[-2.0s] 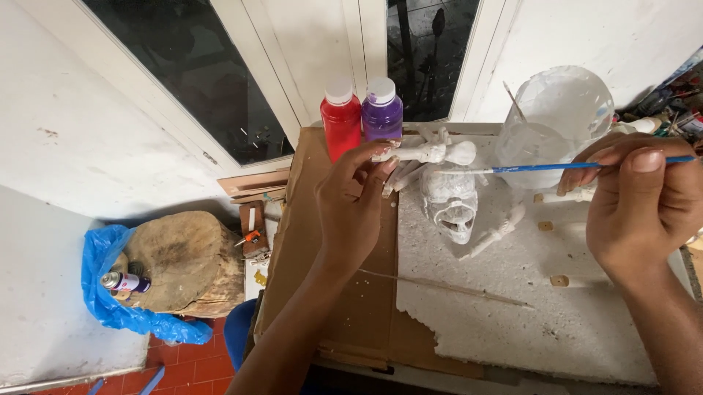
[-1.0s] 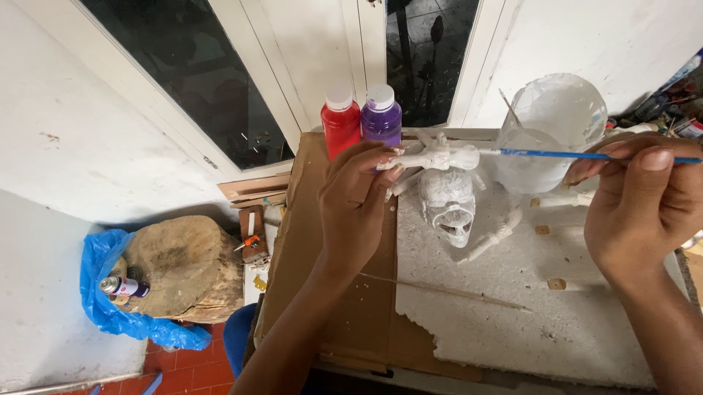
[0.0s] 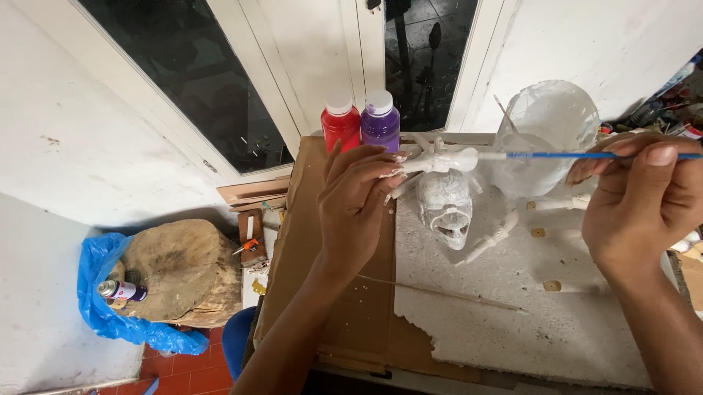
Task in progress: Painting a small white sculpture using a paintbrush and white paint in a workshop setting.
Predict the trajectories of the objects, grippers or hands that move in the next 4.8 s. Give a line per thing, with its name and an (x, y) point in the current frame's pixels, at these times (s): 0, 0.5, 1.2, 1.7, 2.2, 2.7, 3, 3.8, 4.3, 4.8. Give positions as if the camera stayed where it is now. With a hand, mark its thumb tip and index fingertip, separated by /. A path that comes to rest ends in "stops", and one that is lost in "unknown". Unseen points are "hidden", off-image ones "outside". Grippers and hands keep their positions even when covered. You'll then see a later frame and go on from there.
blue-handled paintbrush: (577, 155) (575, 161) (572, 156) (574, 164) (567, 163) (564, 165) (561, 168) (553, 166) (543, 175) (553, 160)
small white sculpted puppet arm: (433, 162) (433, 163) (435, 165) (435, 168) (430, 169) (424, 168) (419, 167) (417, 168) stops
left hand: (397, 174)/(396, 170) (399, 172)/(394, 164) (399, 175)/(399, 170) (402, 177)/(400, 168) (400, 178)/(392, 164) (399, 178)/(384, 166) (399, 177)/(383, 167) (396, 175)/(384, 168) (397, 174)/(382, 168) (392, 172)/(376, 166)
right hand: (658, 151)/(639, 152) (663, 150)/(632, 159) (655, 153)/(638, 156) (654, 149)/(628, 161) (654, 161)/(639, 164) (647, 164)/(619, 167) (639, 162)/(611, 168) (628, 162)/(600, 166) (621, 164)/(586, 170) (629, 162)/(605, 162)

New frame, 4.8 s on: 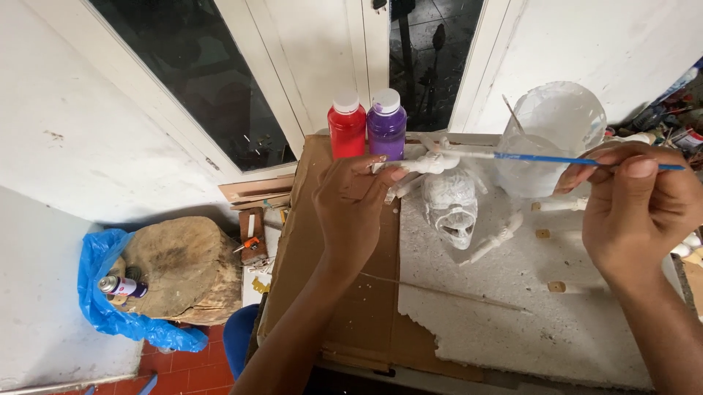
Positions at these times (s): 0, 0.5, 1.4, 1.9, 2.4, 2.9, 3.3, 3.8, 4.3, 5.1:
blue-handled paintbrush: (560, 160) (550, 175) (571, 161) (649, 127) (628, 125) (580, 139) (638, 128) (621, 121) (622, 118) (651, 125)
small white sculpted puppet arm: (421, 165) (422, 166) (427, 165) (439, 151) (455, 158) (457, 164) stops
left hand: (399, 170)/(383, 165) (401, 170)/(383, 162) (400, 171)/(387, 163) (407, 163)/(395, 157) (426, 172)/(411, 163) (428, 175)/(415, 163) (422, 171)/(408, 161) stops
right hand: (637, 163)/(612, 163) (626, 164)/(592, 172) (655, 151)/(621, 160) outside (687, 108)/(652, 123) (593, 126)/(587, 141) (702, 119)/(665, 131) (672, 114)/(639, 122) (667, 114)/(634, 129) outside/(695, 135)

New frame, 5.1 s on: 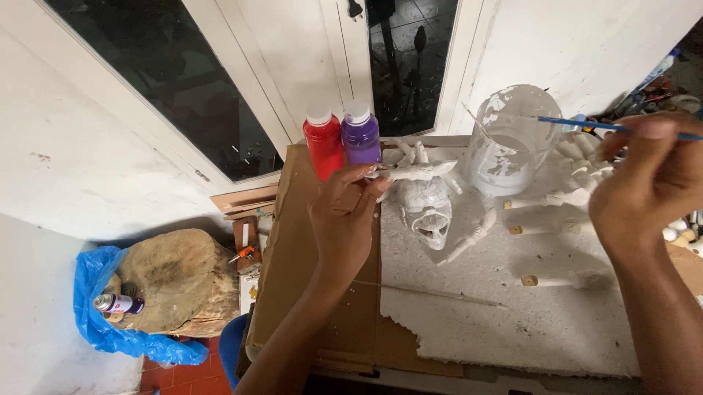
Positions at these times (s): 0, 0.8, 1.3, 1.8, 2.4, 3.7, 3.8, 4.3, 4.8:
blue-handled paintbrush: (596, 125) (521, 169) (512, 173) (519, 174) (533, 169) (520, 173) (512, 175) (505, 175) (513, 181)
small white sculpted puppet arm: (417, 172) (410, 184) (408, 184) (411, 185) (408, 185) (407, 183) (405, 181) (398, 178) (398, 177)
right hand: (659, 121)/(636, 132) (588, 157)/(560, 170) (569, 161)/(550, 172) (579, 157)/(556, 171) (609, 150)/(584, 166) (590, 165)/(569, 171) (574, 169)/(556, 174) (567, 171)/(546, 179) (572, 165)/(548, 178)

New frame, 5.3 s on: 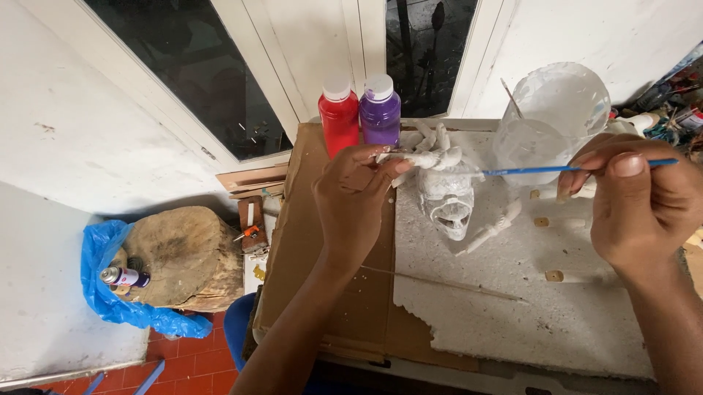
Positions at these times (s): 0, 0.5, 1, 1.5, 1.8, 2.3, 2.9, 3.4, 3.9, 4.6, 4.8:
blue-handled paintbrush: (552, 169) (545, 171) (563, 165) (576, 152) (563, 152) (571, 148) (531, 169) (545, 172) (560, 158) (549, 163) (541, 172)
left hand: (406, 163)/(387, 155) (396, 155)/(380, 150) (393, 154)/(377, 150) (387, 151)/(371, 143) (383, 146)/(370, 142) (388, 152)/(376, 144) (397, 157)/(382, 150) (396, 156)/(383, 149) (396, 155)/(381, 152) (392, 151)/(377, 156) (390, 150)/(377, 155)
right hand: (626, 155)/(592, 167) (610, 163)/(578, 168) (643, 151)/(613, 162) (662, 140)/(634, 152) (643, 145)/(628, 152) (663, 139)/(634, 150) (600, 168)/(568, 170) (619, 156)/(592, 168) (649, 149)/(613, 158) (621, 157)/(596, 163) (611, 159)/(581, 170)

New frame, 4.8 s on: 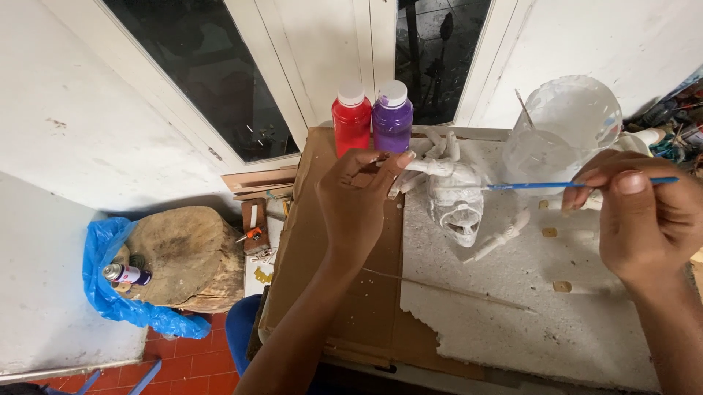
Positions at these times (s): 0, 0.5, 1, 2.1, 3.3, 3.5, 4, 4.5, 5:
blue-handled paintbrush: (555, 184) (566, 181) (572, 163) (575, 174) (576, 168) (569, 167) (568, 170) (573, 169) (577, 171)
small white sculpted puppet arm: (434, 167) (432, 165) (433, 164) (444, 167) (439, 167) (440, 164) (443, 173) (449, 173) (453, 165)
left hand: (405, 157)/(392, 162) (403, 157)/(388, 159) (403, 156)/(388, 154) (424, 175)/(412, 157) (415, 167)/(416, 146) (412, 166)/(412, 144) (405, 160)/(405, 136) (408, 164)/(411, 148) (408, 163)/(411, 148)
right hand: (626, 174)/(595, 183) (639, 171)/(614, 182) (656, 167)/(624, 165) (659, 165)/(628, 174) (655, 156)/(629, 166) (644, 156)/(626, 167) (646, 165)/(629, 171) (653, 165)/(621, 169) (667, 160)/(630, 171)

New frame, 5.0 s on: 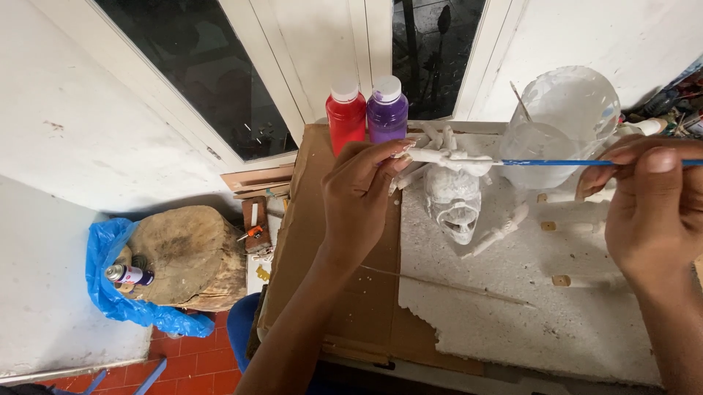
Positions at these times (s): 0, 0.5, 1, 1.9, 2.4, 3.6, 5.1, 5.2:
blue-handled paintbrush: (573, 162) (561, 165) (546, 169) (549, 164) (532, 169) (538, 164) (565, 165) (566, 167)
left hand: (401, 158)/(404, 143) (404, 161)/(399, 147) (401, 162)/(400, 147) (397, 156)/(396, 140) (392, 152)/(393, 139) (393, 153)/(390, 141) stops
right hand: (664, 148)/(626, 161) (644, 163)/(625, 166) (618, 167)/(587, 174) (628, 171)/(601, 168) (595, 169)/(569, 163) (607, 167)/(579, 163) (637, 160)/(613, 162) (637, 163)/(612, 167)

